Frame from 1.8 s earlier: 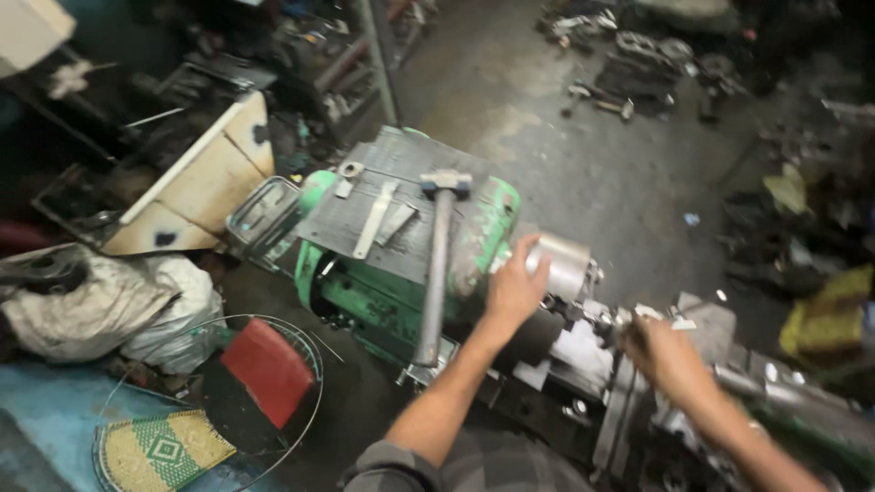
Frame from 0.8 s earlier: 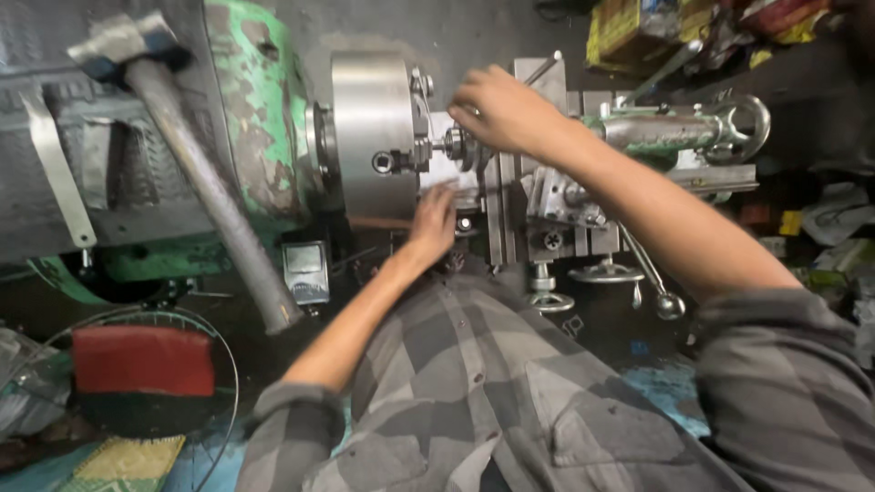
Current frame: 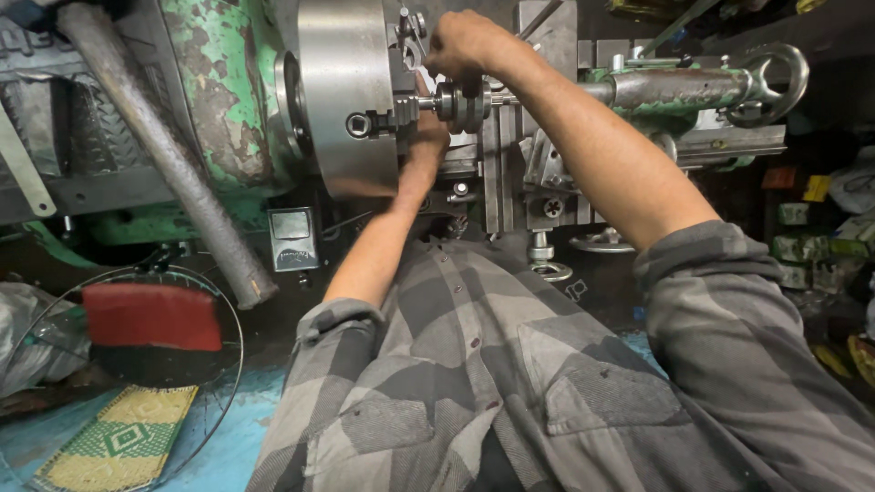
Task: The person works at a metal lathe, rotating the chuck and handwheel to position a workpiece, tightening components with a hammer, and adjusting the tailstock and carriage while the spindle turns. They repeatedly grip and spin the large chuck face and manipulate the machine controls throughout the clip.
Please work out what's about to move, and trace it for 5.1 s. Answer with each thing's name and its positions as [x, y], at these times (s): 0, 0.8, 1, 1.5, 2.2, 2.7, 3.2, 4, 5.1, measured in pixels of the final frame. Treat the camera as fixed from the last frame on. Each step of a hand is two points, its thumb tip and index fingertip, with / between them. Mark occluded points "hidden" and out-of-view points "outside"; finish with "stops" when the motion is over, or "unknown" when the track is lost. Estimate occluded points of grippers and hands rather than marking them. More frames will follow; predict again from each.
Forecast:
switch lever with black knob: [304, 279] [304, 279] [304, 279] [304, 279] [304, 279] [304, 279] [304, 279] [304, 279] [299, 258]
left hand: [458, 95]/[416, 41] [464, 91]/[416, 34] [459, 93]/[416, 36] [433, 109]/[432, 57] [445, 93]/[422, 46] [443, 102]/[427, 50] [459, 162]/[448, 137] [397, 171]/[389, 168] [300, 225]/[275, 225]
right hand: [416, 62]/[432, 60] [416, 66]/[443, 62] [427, 70]/[444, 60] [430, 69]/[445, 69] [443, 71]/[446, 67] [443, 75]/[452, 71] unknown

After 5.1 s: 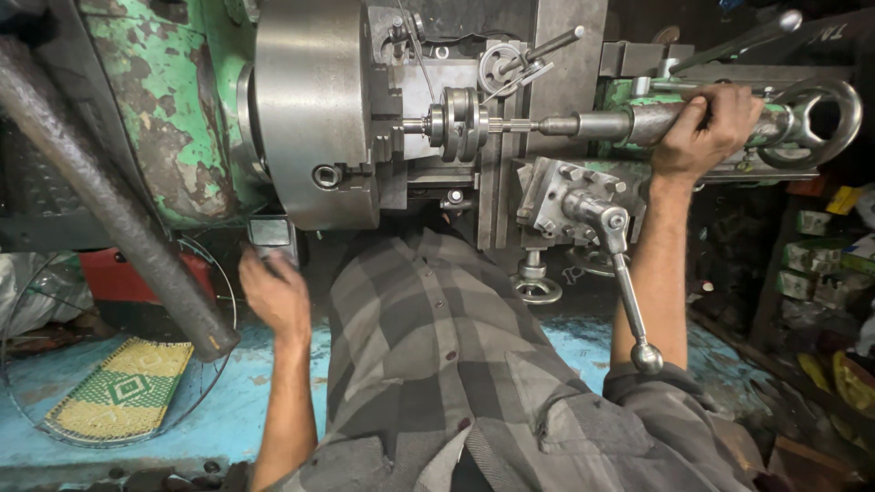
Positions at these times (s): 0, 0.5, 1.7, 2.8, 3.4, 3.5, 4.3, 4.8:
switch lever with black knob: [278, 273] [261, 267] [281, 290] stops
left hand: [276, 248]/[249, 244] [275, 237]/[229, 235] [383, 197]/[375, 188] [381, 200]/[380, 191] [378, 197]/[376, 185] [376, 197]/[375, 184] [380, 192]/[378, 181] [377, 192]/[374, 177]

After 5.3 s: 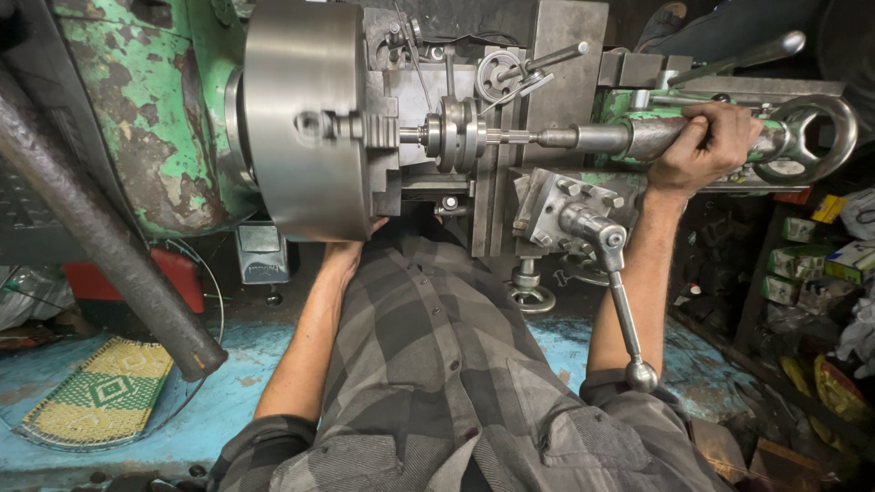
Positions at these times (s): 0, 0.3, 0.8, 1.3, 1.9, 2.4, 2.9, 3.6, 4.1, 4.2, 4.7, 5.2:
switch lever with black knob: [273, 298] [273, 298] [273, 298] [254, 277] [263, 267] [278, 293] stops
left hand: [373, 202]/[369, 186] [373, 201]/[371, 185] [363, 224]/[358, 223] [269, 241]/[233, 225] [297, 254]/[245, 232] [375, 234]/[358, 219] [378, 197]/[375, 184] [379, 203]/[378, 192] [399, 230]/[391, 226] [395, 226]/[388, 225] stops
right hand: [695, 119]/[688, 117] [694, 122]/[688, 119] [692, 119]/[687, 118] [813, 160]/[840, 153] [852, 126]/[836, 121] [762, 111]/[772, 86] [758, 114]/[749, 101] [759, 115]/[745, 107] [762, 113]/[754, 100] stops

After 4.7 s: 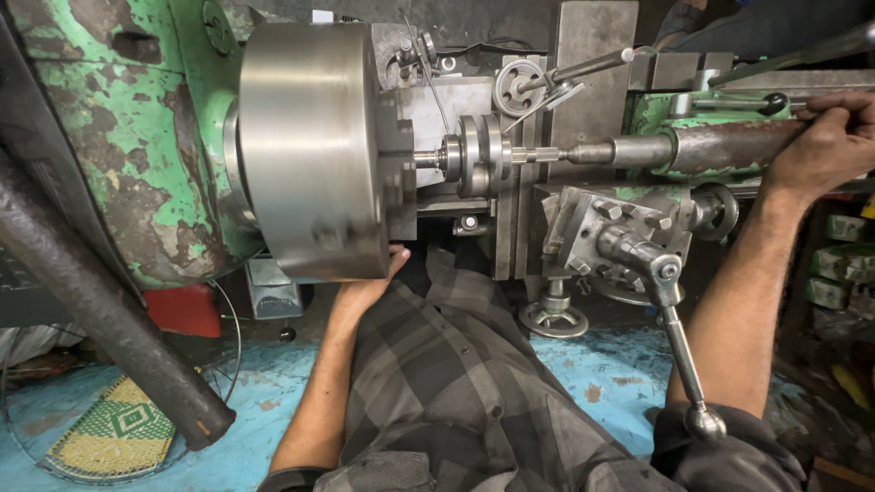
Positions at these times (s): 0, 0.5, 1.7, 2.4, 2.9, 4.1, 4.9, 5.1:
switch lever with black knob: [287, 333] [287, 333] [270, 307] hidden hidden hidden [290, 334] [290, 334]
left hand: [409, 250]/[400, 248] [411, 250]/[402, 249] [297, 295]/[244, 268] [318, 288]/[286, 262] [261, 80]/[279, 28] [256, 78]/[277, 26] [433, 369]/[426, 365] [417, 297]/[411, 284]

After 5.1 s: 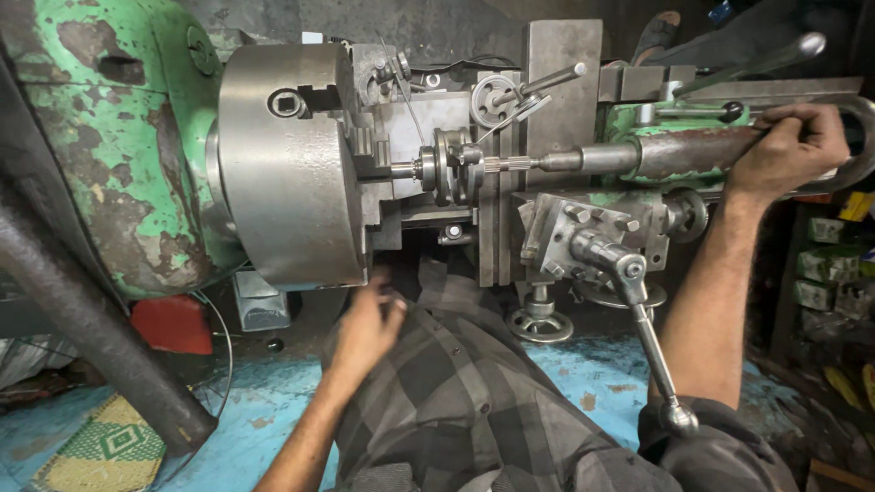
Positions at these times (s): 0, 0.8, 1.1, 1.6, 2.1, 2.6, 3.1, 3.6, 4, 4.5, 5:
switch lever with black knob: [275, 344] [275, 344] [275, 344] [262, 330] [251, 317] [258, 315] [274, 343] stops
left hand: [400, 304]/[394, 291] [381, 265]/[390, 264] [381, 267]/[389, 265] [303, 308]/[270, 294] [273, 296]/[239, 289] [294, 307]/[237, 281] [374, 276]/[356, 271] [381, 244]/[366, 226] [381, 243]/[374, 231] stops

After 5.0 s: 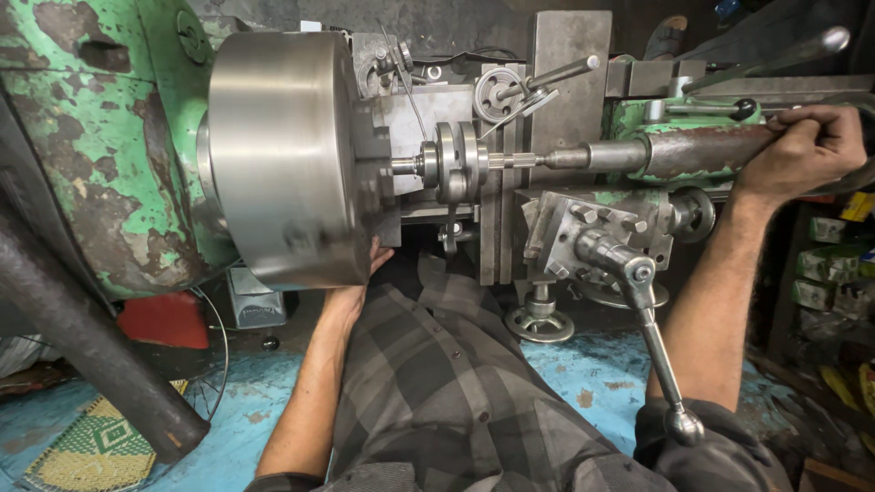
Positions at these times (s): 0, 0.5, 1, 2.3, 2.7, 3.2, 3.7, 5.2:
switch lever with black knob: [269, 343] [269, 343] [269, 343] [263, 302] [248, 316] [253, 312] [270, 311] hidden
left hand: [378, 238]/[377, 231] [379, 237]/[378, 232] [379, 237]/[381, 232] [289, 294]/[242, 278] [268, 295]/[232, 282] [287, 304]/[239, 276] [293, 303]/[238, 280] [212, 61]/[253, 32]

